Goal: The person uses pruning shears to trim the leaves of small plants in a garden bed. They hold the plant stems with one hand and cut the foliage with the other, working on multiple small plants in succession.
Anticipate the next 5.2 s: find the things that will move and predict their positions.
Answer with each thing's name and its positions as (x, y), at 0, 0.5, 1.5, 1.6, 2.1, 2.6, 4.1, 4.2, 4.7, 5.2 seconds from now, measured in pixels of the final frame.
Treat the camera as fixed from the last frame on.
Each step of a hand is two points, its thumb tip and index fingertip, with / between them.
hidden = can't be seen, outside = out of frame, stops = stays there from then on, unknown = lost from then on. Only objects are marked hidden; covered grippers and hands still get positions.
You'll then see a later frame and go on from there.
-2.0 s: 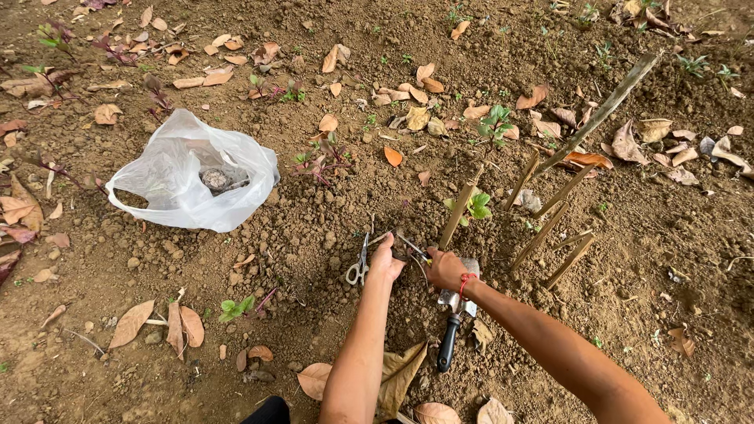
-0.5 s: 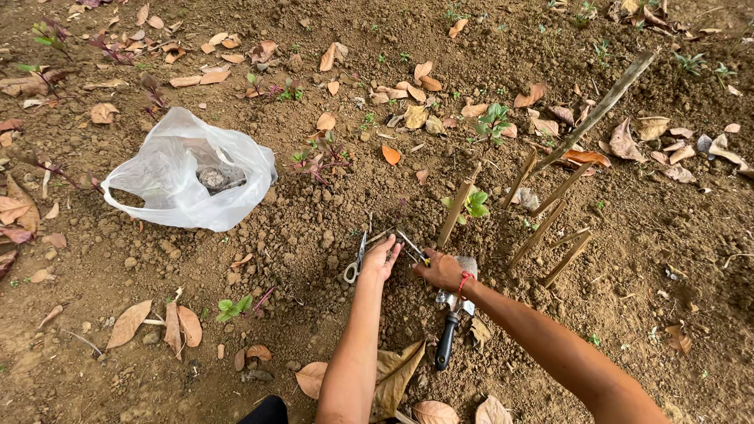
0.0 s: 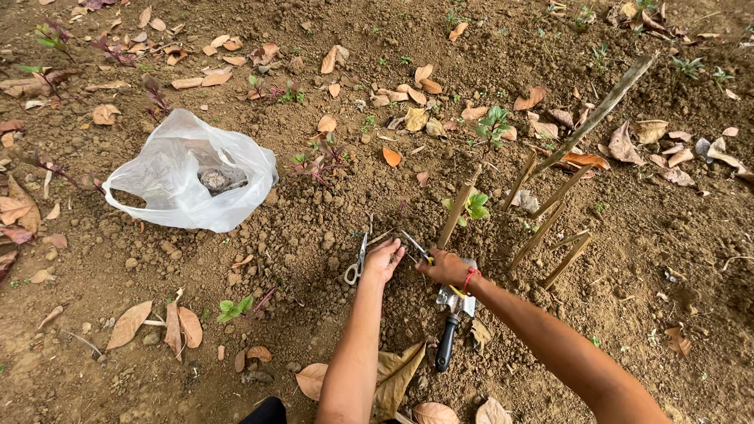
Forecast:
right hand: (420, 267)/(430, 259) (421, 268)/(429, 258) (413, 271)/(428, 254) (412, 271)/(426, 265) (411, 270)/(424, 259) (413, 268)/(429, 256) (422, 267)/(428, 258) (427, 265)/(431, 250) (426, 269)/(431, 261) (442, 269)/(435, 257)

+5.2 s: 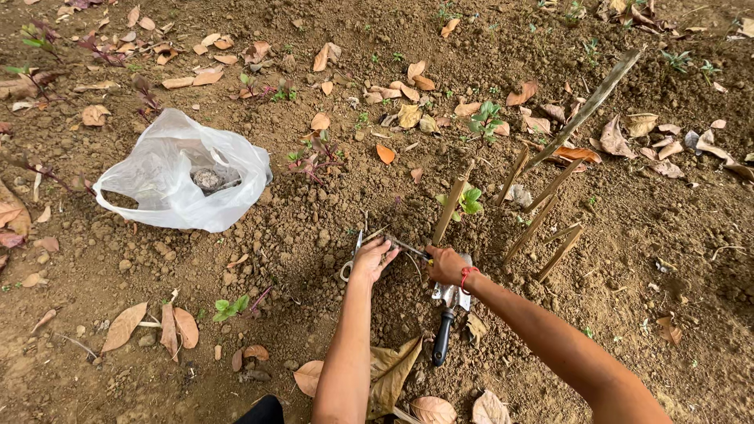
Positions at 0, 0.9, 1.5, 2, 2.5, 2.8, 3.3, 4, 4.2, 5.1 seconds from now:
left hand: (391, 242)/(393, 239) (391, 244)/(392, 239) (392, 240)/(394, 239) (397, 242)/(398, 242) (398, 241)/(399, 238) (398, 243)/(399, 240) (401, 247)/(401, 244) (408, 247)/(409, 242) (405, 248)/(403, 243) (401, 248)/(401, 244)
right hand: (438, 264)/(431, 252) (421, 267)/(428, 255) (413, 265)/(421, 264) (425, 262)/(425, 258) (425, 262)/(430, 244) (419, 264)/(425, 254) (425, 270)/(433, 265) (434, 262)/(432, 251) (429, 268)/(434, 248) (427, 261)/(427, 254)

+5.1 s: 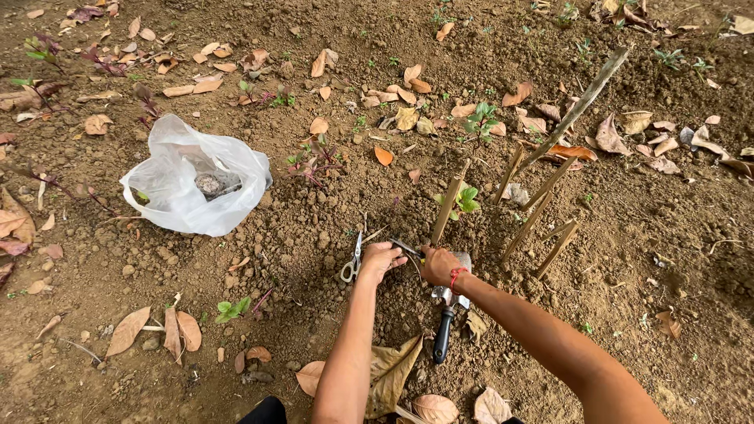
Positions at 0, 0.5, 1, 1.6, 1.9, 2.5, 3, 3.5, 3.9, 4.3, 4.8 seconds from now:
right hand: (426, 261)/(426, 255) (422, 269)/(428, 252) (419, 272)/(425, 276) (421, 269)/(432, 277) (413, 270)/(422, 272) (414, 268)/(422, 248) (423, 268)/(425, 252) (424, 262)/(423, 262) (412, 266)/(422, 261) (413, 263)/(417, 262) (419, 275)/(417, 272)

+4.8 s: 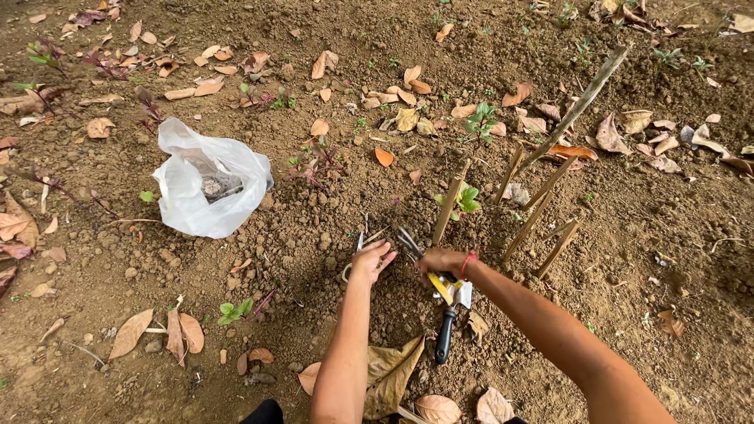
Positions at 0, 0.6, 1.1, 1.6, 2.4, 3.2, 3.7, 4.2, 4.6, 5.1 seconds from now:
yellow-handled pruning shears: (428, 264) (417, 260) stops
right hand: (420, 276)/(418, 273) (419, 265)/(419, 265) (410, 268)/(418, 259) (412, 264)/(417, 265) (411, 268)/(414, 261) (410, 267)/(412, 249) (404, 266)/(413, 268) (412, 266)/(414, 248) stops

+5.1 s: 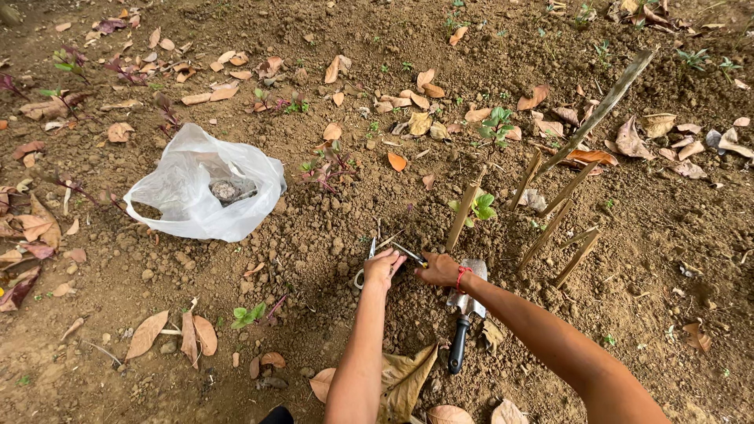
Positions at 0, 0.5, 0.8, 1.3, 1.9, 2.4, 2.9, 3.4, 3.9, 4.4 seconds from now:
right hand: (421, 271)/(427, 254) (421, 265)/(427, 266) (423, 270)/(425, 261) (413, 268)/(420, 259) (430, 266)/(427, 259) (431, 260)/(426, 245) (417, 264)/(424, 253) (420, 259)/(425, 256) (415, 266)/(423, 258) (420, 260)/(421, 258)

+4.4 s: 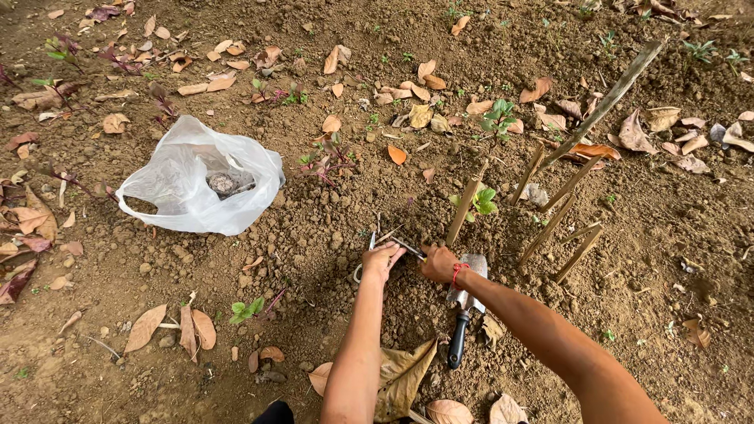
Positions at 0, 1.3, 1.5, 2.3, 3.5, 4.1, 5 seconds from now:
yellow-handled pruning shears: (424, 258) (420, 250) (420, 252) (436, 255) (426, 239) (432, 240) (441, 237)
left hand: (397, 247)/(396, 244) (395, 236)/(393, 231) (395, 237)/(393, 234) (392, 232)/(393, 227) (413, 194)/(418, 190) (416, 198)/(422, 198) (383, 188)/(387, 190)
right hand: (422, 256)/(424, 255) (416, 255)/(421, 244) (421, 258)/(423, 243) (426, 259)/(435, 248) (424, 225)/(417, 230) (428, 227)/(420, 232) (431, 228)/(428, 233)

